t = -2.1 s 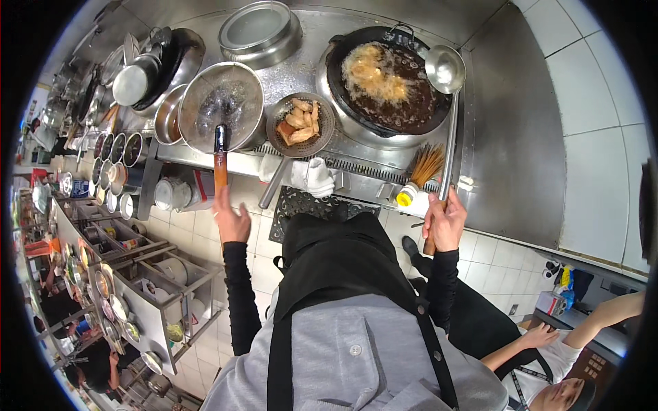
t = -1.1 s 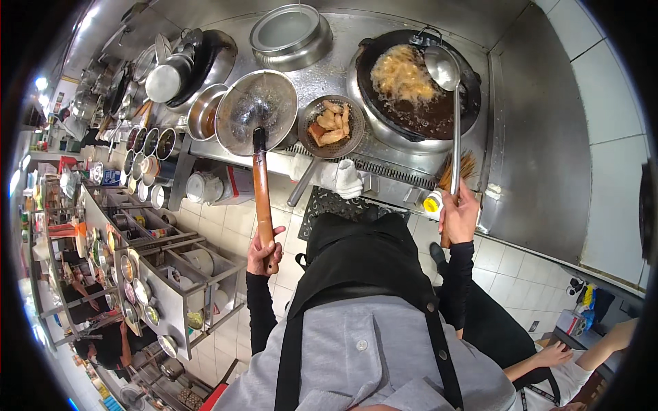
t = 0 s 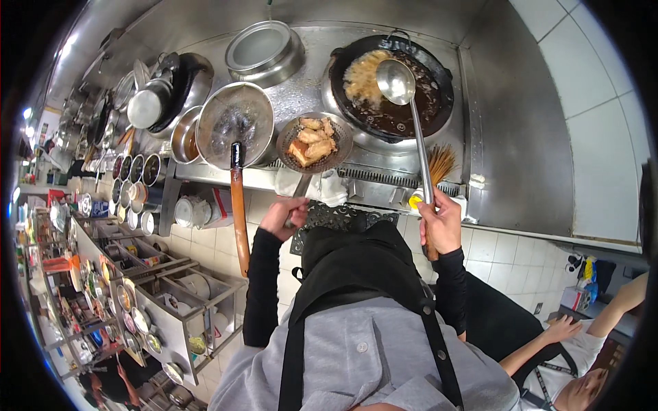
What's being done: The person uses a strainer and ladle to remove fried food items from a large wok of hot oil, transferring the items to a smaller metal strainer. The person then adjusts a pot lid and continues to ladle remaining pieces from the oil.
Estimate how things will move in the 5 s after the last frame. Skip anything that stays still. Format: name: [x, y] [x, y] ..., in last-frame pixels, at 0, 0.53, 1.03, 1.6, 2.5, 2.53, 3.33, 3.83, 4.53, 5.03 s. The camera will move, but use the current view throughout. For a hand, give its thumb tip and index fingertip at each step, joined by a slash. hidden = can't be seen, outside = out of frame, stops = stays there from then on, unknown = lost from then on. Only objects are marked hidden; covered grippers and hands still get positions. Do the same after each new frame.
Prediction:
long steel ladle: [414, 115] [427, 136] [433, 144] [430, 138] [454, 127] [453, 127] [452, 131] [448, 118] [451, 181] [446, 180]
perforated steel skimmer: [311, 153] [369, 96] [381, 92] [380, 87] [395, 101] [394, 101] [385, 102] [379, 104] stops
batch of large meat pieces: [313, 141] [386, 86] [409, 110] [403, 110] [403, 119] [403, 119] [403, 119] hidden hidden hidden
left hand: [302, 198]/[307, 199] [341, 154]/[338, 158] [353, 143]/[345, 141] [350, 140]/[343, 134] [362, 150]/[359, 120] [362, 153]/[359, 121] [349, 155]/[349, 122] [351, 166]/[344, 134] [246, 241]/[238, 237] [257, 267]/[244, 237]
right hand: [420, 201]/[419, 187] [429, 190]/[424, 190] [430, 186]/[428, 191] [427, 187]/[426, 190] [442, 190]/[441, 181] [443, 191]/[443, 182] [444, 195]/[442, 189] [444, 191]/[447, 176] [427, 229]/[438, 220] [359, 173]/[378, 161]

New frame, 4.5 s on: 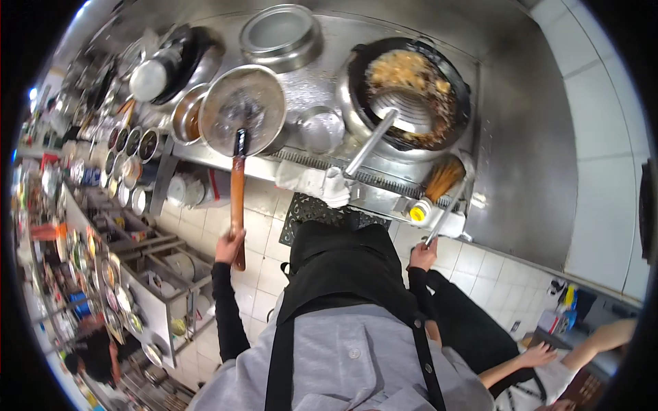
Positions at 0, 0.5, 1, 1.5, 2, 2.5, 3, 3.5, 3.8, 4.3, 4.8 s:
long steel ladle: [455, 198] [454, 200] [455, 194] [484, 165] [440, 106] [431, 96] [430, 88] [477, 118] [468, 130] [470, 120] [478, 110]
large mesh strainer with wooden handle: [242, 139] [247, 136] [314, 71] [374, 60] [383, 62] [396, 62] [387, 68] [381, 75] [387, 55] [375, 60] [403, 79]
batch of small fried pieces: [400, 71] [400, 71] [400, 71] [400, 71] [400, 71] [420, 76] [421, 66] [414, 68] [423, 51] [405, 56] [436, 77]
left hand: [242, 228]/[234, 223] [256, 263]/[245, 230] [291, 202]/[292, 147] [348, 131]/[355, 99] [369, 125]/[371, 100] [351, 118]/[365, 93] [333, 112]/[350, 95] [325, 141]/[341, 115] [325, 132]/[343, 103] [337, 139]/[348, 105] [352, 136]/[369, 115]
right hand: [424, 240]/[436, 233] [369, 178]/[390, 168] [417, 236]/[431, 242] [434, 217]/[443, 209] [429, 106]/[426, 109] [422, 94]/[423, 98] [405, 106]/[405, 113] [451, 156]/[451, 158] [451, 160]/[448, 164] [474, 145]/[470, 147] [459, 142]/[458, 141]

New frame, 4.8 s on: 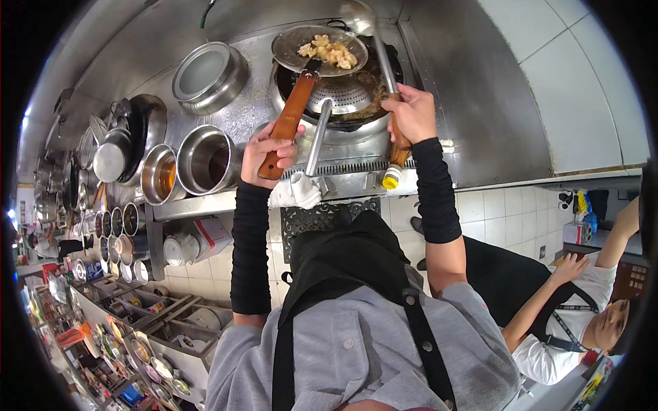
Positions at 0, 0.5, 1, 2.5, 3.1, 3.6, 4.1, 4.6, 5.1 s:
long steel ladle: [383, 60] [383, 76] [356, 78] [337, 86] [344, 71] [314, 86] [334, 72] [338, 88] [337, 76]
large mesh strainer with wooden handle: [311, 68] [310, 23] [303, 31] [318, 15] [325, 14] [304, 20] [300, 21] [309, 19] [310, 21]
batch of small fried pieces: [328, 51] [338, 9] [328, 10] outside outside [326, 2] [320, 1] [330, 1] [333, 4]
left hand: [284, 138]/[293, 113] [266, 104]/[285, 73] [263, 123]/[276, 90] [265, 122]/[282, 84] [270, 114]/[287, 77] [259, 108]/[275, 80] [260, 123]/[275, 86] [262, 122]/[280, 84] [262, 122]/[281, 85]
right hand: [386, 98]/[387, 97] [388, 108]/[388, 113] [368, 87]/[367, 89] [368, 135]/[366, 119] [361, 85]/[362, 89] [305, 112]/[307, 114] [363, 115]/[359, 98] [395, 129]/[381, 109] [349, 115]/[349, 114]

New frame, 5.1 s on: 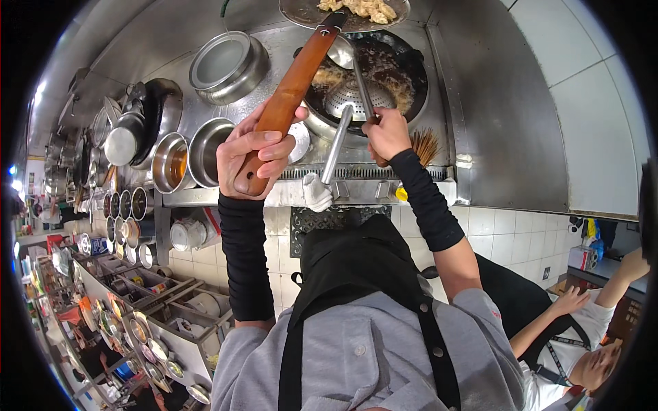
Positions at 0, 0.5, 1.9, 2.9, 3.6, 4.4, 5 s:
long steel ladle: [359, 80] [347, 87] [416, 62] [438, 75] [448, 91] [441, 104] [428, 142]
large mesh strainer with wooden handle: [333, 23] [323, 33] [359, 91] [340, 87] [283, 95] [217, 170] [215, 172]
perforated steel skimmer: [353, 103] [353, 103] [353, 103] [353, 103] [353, 103] [353, 103] [333, 101]
batch of small fried pieces: [360, 8] [350, 16] [377, 71] [352, 59] [291, 64] [214, 137] [211, 137]
left hand: [273, 132]/[297, 90] [264, 141]/[286, 102] [329, 184]/[337, 149] [311, 191]/[316, 155] [261, 232]/[260, 193] [236, 247]/[218, 223] [331, 116]/[322, 107]
right hand: [368, 123]/[368, 121] [352, 100]/[351, 103] [436, 141]/[442, 117] [433, 161]/[437, 151] [437, 173]/[439, 170] [437, 182]/[440, 185] [435, 221]/[439, 216]

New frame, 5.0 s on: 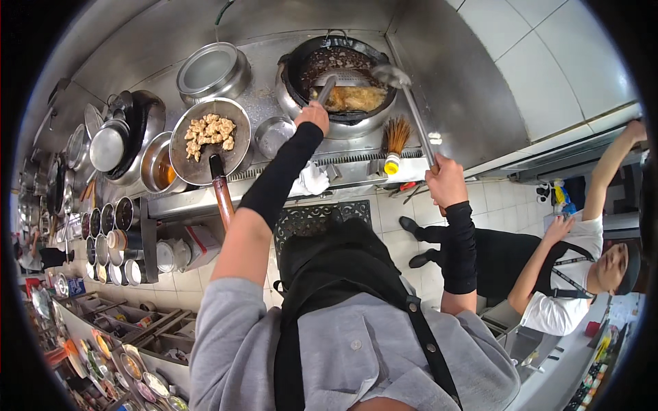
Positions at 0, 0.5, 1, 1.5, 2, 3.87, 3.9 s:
long steel ladle: [413, 108] [371, 120] [385, 107] [381, 86] [397, 90] [386, 68] [387, 69]
perforated steel skimmer: [337, 82] [312, 73] [329, 71] [326, 72] [336, 74] [307, 62] [307, 62]
batch of large meat pieces: [352, 99] [352, 99] [373, 75] [366, 75] [372, 69] [350, 71] [350, 71]
left hand: [321, 109]/[311, 103] [313, 102]/[309, 106] [310, 99]/[306, 105] [315, 98]/[313, 102] [334, 100]/[331, 103] [326, 92]/[323, 100] [323, 93]/[319, 103]
right hand: [431, 169]/[433, 165] [403, 167]/[406, 162] [399, 151]/[401, 149] [398, 124]/[396, 122] [408, 127]/[407, 130] [397, 113]/[399, 115] [400, 117]/[401, 116]

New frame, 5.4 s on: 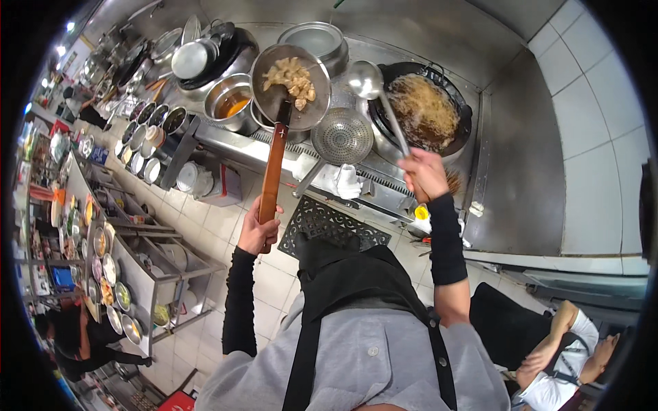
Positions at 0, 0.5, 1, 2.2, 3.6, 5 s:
long steel ladle: [388, 111] [373, 137] [456, 130] [457, 142] [481, 150] [477, 149]
large mesh strainer with wooden handle: [285, 111] [321, 115] [330, 80] [389, 103] [411, 93] [399, 125]
batch of small fried pieces: [290, 80] [349, 143] stops
left hand: [279, 220]/[275, 195] [292, 226]/[295, 191] [310, 112]/[304, 111] [343, 126]/[356, 117] [382, 126]/[383, 109] [319, 225]/[321, 223]
right hand: [401, 160]/[404, 158] [389, 181]/[390, 174] [447, 219]/[461, 196] [451, 193]/[456, 183] [458, 195]/[466, 185] [464, 212]/[475, 200]

